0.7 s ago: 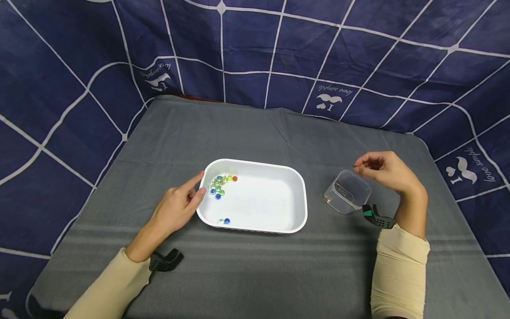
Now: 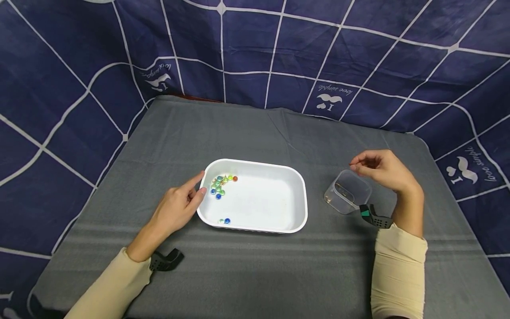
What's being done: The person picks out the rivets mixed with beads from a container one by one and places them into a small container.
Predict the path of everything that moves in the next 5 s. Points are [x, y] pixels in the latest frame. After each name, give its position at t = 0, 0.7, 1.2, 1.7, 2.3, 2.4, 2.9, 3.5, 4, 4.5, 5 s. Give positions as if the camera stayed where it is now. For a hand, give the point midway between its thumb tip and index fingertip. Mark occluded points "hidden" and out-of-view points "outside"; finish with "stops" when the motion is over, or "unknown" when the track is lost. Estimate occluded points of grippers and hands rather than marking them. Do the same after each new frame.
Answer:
right hand: [354, 168] [341, 164] [319, 164] [303, 163] [290, 158] [287, 158] [272, 158] [257, 155] [248, 155] [237, 160] [231, 167]

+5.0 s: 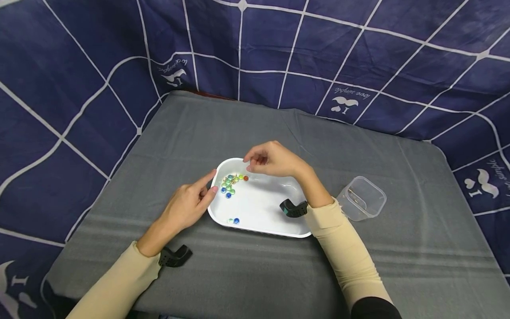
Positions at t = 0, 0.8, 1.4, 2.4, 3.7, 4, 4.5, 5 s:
small brass rivet: hidden hidden hidden hidden [236, 186] [236, 184] [238, 179] [244, 174]
right hand: [245, 167] [236, 180] [231, 186] [232, 188] [233, 187] [234, 184] [237, 179] [242, 175]

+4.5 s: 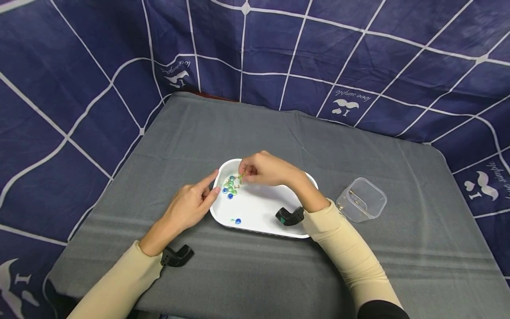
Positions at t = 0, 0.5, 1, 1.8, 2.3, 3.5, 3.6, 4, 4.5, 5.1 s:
small brass rivet: [241, 180] [246, 174] [262, 173] [299, 169] [320, 171] [358, 167] [360, 169] [368, 172] [376, 175] hidden
right hand: [239, 180] [244, 175] [260, 173] [296, 172] [319, 172] [359, 170] [362, 171] [369, 175] [378, 178] [377, 177]

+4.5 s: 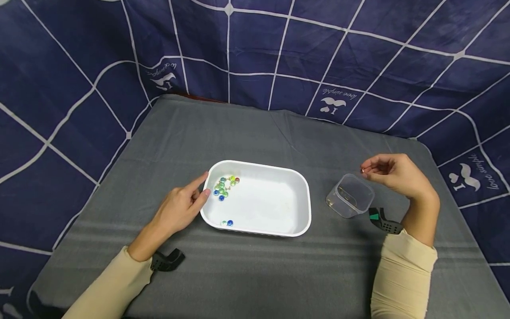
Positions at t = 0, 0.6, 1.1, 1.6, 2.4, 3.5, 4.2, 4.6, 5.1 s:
right hand: [364, 173] [364, 173] [360, 170] [345, 164] [314, 170] [284, 173] [266, 167] [248, 164] [239, 168]

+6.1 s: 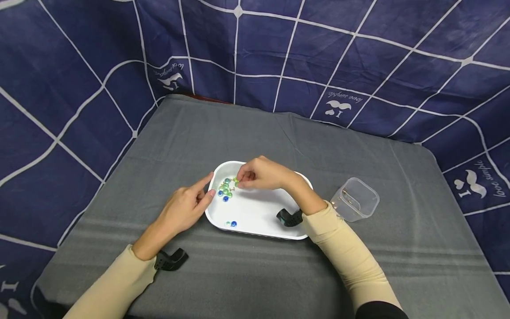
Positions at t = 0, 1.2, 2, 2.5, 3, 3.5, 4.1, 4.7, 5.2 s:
small brass rivet: hidden hidden [234, 193] [236, 189] [240, 181] [259, 163] [308, 162] [331, 158] [346, 159]
right hand: [236, 185] [229, 193] [234, 195] [236, 190] [238, 182] [260, 166] [308, 165] [334, 161] [350, 160]

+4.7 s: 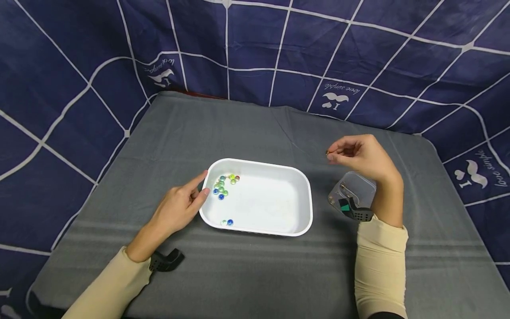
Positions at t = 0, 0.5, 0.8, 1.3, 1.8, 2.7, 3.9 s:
small brass rivet: [327, 152] [343, 153] [349, 154] [361, 161] [370, 163] hidden hidden
right hand: [329, 156] [346, 154] [352, 155] [363, 161] [373, 162] [372, 162] [356, 162]

